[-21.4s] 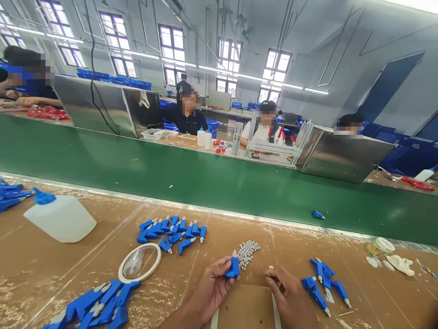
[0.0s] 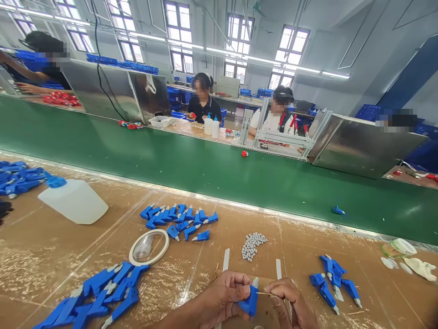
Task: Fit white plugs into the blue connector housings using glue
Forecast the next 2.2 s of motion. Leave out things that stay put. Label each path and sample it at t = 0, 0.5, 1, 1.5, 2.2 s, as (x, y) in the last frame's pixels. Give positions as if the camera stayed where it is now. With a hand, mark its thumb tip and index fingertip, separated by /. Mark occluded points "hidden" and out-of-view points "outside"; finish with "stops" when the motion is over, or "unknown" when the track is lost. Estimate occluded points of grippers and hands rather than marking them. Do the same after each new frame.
blue connector housing with white tip: (250, 300) (251, 303) (248, 301) (244, 283) (232, 251)
thin wooden glue stick: (266, 293) (265, 296) (264, 317) outside hidden
left hand: (253, 290)/(254, 296) (252, 293)/(252, 295) (250, 292)/(253, 293) (245, 273)/(246, 276) (233, 246)/(233, 247)

